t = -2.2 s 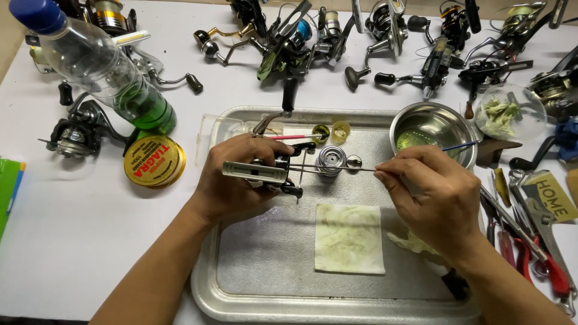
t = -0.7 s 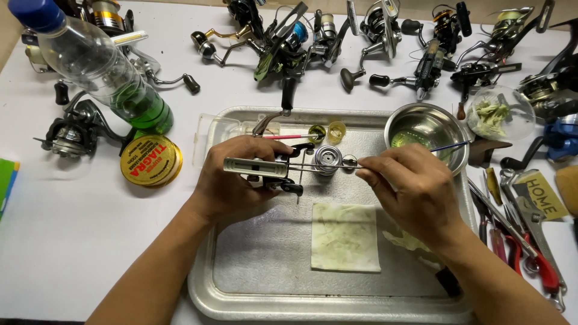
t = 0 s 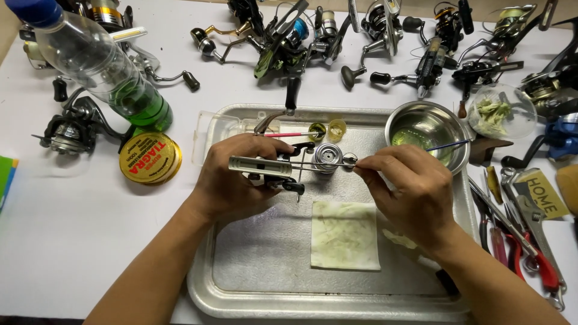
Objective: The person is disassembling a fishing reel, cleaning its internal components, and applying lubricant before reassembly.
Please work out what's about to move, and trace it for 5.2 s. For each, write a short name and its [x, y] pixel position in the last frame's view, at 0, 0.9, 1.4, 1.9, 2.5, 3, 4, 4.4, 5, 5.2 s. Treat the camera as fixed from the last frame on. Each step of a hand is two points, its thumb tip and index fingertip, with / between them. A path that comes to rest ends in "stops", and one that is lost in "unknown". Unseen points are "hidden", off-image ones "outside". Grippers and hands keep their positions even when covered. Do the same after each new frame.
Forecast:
silver fishing reel body with crank: [258, 171] [261, 171] [250, 166] [225, 154] [232, 152] [242, 164] [268, 205] [267, 209] [268, 213] [271, 215]
black rotor with bail wire: [285, 176] [288, 176] [281, 168] [257, 160] [260, 157] [264, 165] [290, 227] [290, 230] [290, 238] [292, 240]
long screwdriver with clear and red handle: [348, 165] [347, 168] [366, 158] [359, 250] [332, 282] [356, 280] stops
chrome offset ring wrench: [506, 218] [506, 218] [506, 218] [506, 218] [506, 218] [488, 200] [436, 265] [384, 239] [357, 215] [350, 212]
left hand: [282, 178]/[273, 164] [282, 177]/[274, 164] [286, 178]/[267, 159] [271, 182]/[240, 146] [271, 183]/[240, 147] [273, 189]/[242, 147] [282, 257]/[276, 201] [282, 258]/[281, 204] [275, 265]/[286, 208] [277, 268]/[289, 210]
right hand: [357, 166]/[364, 164] [353, 168]/[362, 168] [371, 161]/[377, 158] [373, 254]/[371, 250] [356, 278]/[371, 274] [488, 216]/[496, 201] [476, 248]/[461, 233] [416, 221]/[408, 216] [373, 198]/[374, 190] [364, 192]/[371, 185]

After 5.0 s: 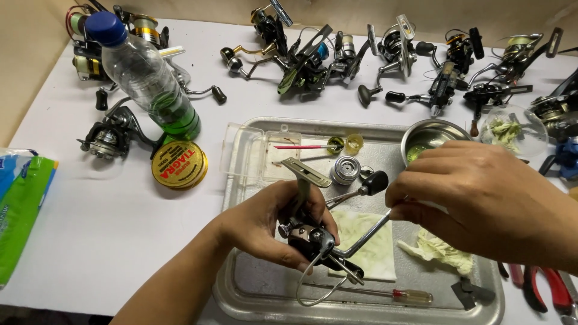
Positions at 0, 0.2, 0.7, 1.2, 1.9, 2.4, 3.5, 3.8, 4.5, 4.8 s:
silver fishing reel body with crank: [296, 221] [298, 223] [278, 196] [292, 211] [288, 205] [290, 200] [305, 205] [301, 200] stops
black rotor with bail wire: [316, 245] [318, 248] [306, 208] [314, 227] [314, 220] [317, 217] [334, 219] [328, 212] stops
chrome offset ring wrench: [377, 227] [371, 223] [367, 197] [377, 215] [371, 208] [433, 216] [521, 234] stops
left hand: [303, 270]/[312, 217] [304, 273]/[314, 219] [308, 237]/[294, 194] [304, 255]/[311, 206] [307, 244]/[299, 201] [313, 241]/[304, 196] [338, 242]/[336, 208] [335, 230]/[335, 195] [336, 227]/[332, 195] [336, 227]/[339, 193]
right hand: [393, 210]/[394, 203] [384, 204]/[390, 198] [379, 195]/[388, 193] [389, 210]/[392, 200] [379, 206]/[382, 203] [457, 215]/[439, 215] [436, 234]/[437, 225] [346, 215]/[349, 202] [347, 210]/[350, 205] [349, 210]/[350, 201]

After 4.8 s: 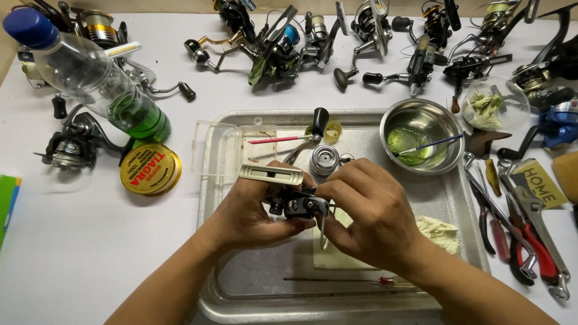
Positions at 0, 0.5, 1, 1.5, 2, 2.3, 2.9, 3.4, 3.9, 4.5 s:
left hand: [312, 221]/[312, 186] [313, 223]/[312, 187] [313, 225]/[304, 190] [314, 225]/[300, 191] [313, 224]/[303, 188] [312, 224]/[311, 187] [314, 224]/[314, 191] [315, 224]/[311, 189] [314, 224]/[309, 188] [315, 225]/[313, 191]

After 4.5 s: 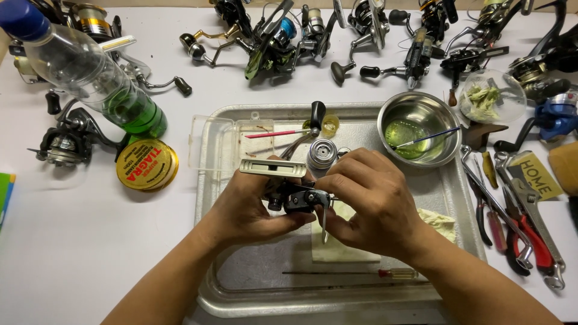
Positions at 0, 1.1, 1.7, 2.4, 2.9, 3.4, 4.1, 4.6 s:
silver fishing reel body with crank: [275, 190] [271, 188] [215, 155] [205, 150] [249, 169] [267, 180] [213, 163] [185, 149]
black rotor with bail wire: [303, 199] [302, 197] [249, 160] [228, 144] [280, 177] [300, 195] [359, 158] [337, 189]
small brass nut: hidden hidden [333, 170] hidden hidden hidden [287, 179] [287, 179]
left hand: [312, 218]/[310, 183] [310, 219]/[309, 180] [262, 184]/[238, 145] [249, 157]/[219, 128] [286, 193]/[271, 163] [287, 201]/[275, 180] [190, 135]/[205, 142] [166, 123]/[179, 132]
right hand: [313, 199]/[320, 186] [325, 199]/[327, 187] [336, 174]/[339, 168] [295, 173]/[297, 171] [310, 221]/[301, 148] [296, 214]/[302, 179] [368, 190]/[376, 135] [352, 214]/[353, 162]

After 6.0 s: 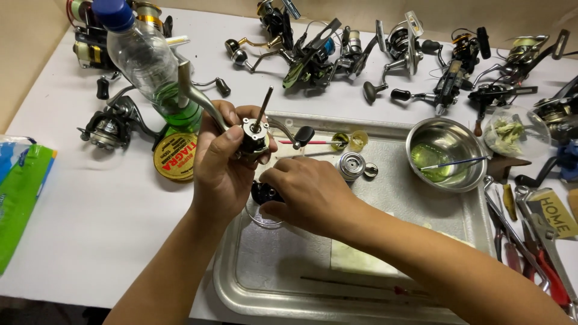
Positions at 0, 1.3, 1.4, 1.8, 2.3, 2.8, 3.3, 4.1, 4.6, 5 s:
silver fishing reel body with crank: [247, 140] [345, 194] [363, 210] [393, 236] [402, 237] [396, 247] [405, 251] [387, 248] [375, 261] [373, 266]
black rotor with bail wire: [265, 192] [287, 197] stops
left hand: [239, 130]/[233, 122] [372, 217]/[385, 215] [386, 242]/[396, 227] [333, 223]/[338, 193] [361, 273]/[372, 261] [359, 310]/[362, 307] [341, 296]/[337, 290] outside/[362, 319] outside [340, 295]/[330, 288]
right hand: [265, 209]/[270, 184] [438, 315]/[391, 252] [421, 308]/[383, 284] [463, 281]/[439, 296] [438, 294]/[413, 303] [467, 279]/[451, 296] [484, 299]/[463, 316] [464, 280]/[445, 296] [443, 300]/[424, 316] [441, 307]/[427, 324]

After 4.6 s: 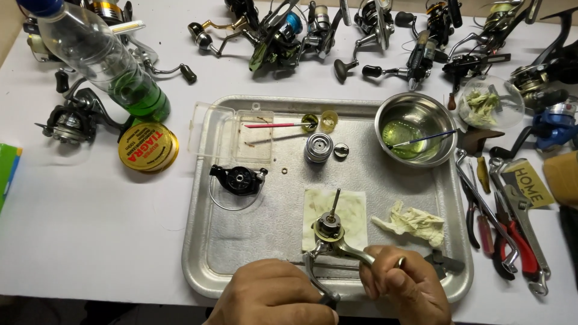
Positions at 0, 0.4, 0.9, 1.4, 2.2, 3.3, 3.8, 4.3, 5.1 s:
silver fishing reel body with crank: [329, 238] [325, 243] [320, 237] [316, 259] [264, 229] [310, 247] [333, 248] [332, 256] [331, 245]
left hand: [331, 322]/[335, 315] [286, 272]/[277, 266] outside/[327, 324] [327, 292]/[319, 222] [287, 239]/[275, 209] [304, 262]/[320, 211] [341, 259]/[346, 224] [336, 256]/[342, 237] [336, 246]/[335, 221]
right hand: [394, 272]/[381, 289] [392, 279]/[383, 297] [394, 264]/[385, 282] [398, 273]/[388, 296] [420, 235]/[425, 211] [350, 256]/[334, 241] [357, 244]/[346, 239] [357, 258]/[356, 274] [352, 261]/[355, 246]

